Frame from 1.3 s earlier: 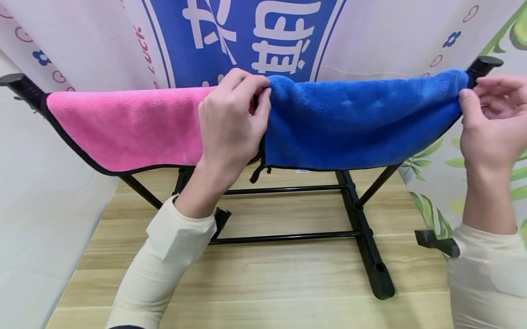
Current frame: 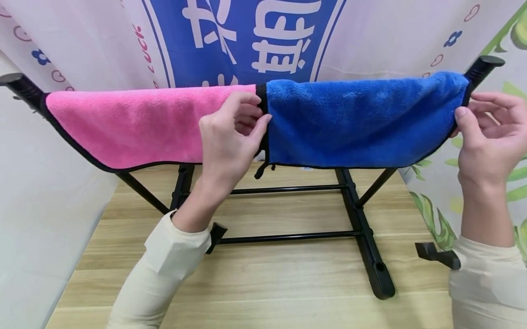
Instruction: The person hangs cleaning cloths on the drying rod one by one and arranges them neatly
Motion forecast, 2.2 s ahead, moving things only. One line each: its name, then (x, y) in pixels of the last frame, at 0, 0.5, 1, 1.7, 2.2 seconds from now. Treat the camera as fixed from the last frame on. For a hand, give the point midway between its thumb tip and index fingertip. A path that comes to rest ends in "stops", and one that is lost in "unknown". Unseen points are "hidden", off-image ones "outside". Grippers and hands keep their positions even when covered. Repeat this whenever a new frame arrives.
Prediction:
left hand: (258, 109) (262, 96) (259, 96) (260, 108) (252, 119)
right hand: (459, 101) (466, 84) (466, 88) (450, 111) (445, 123)

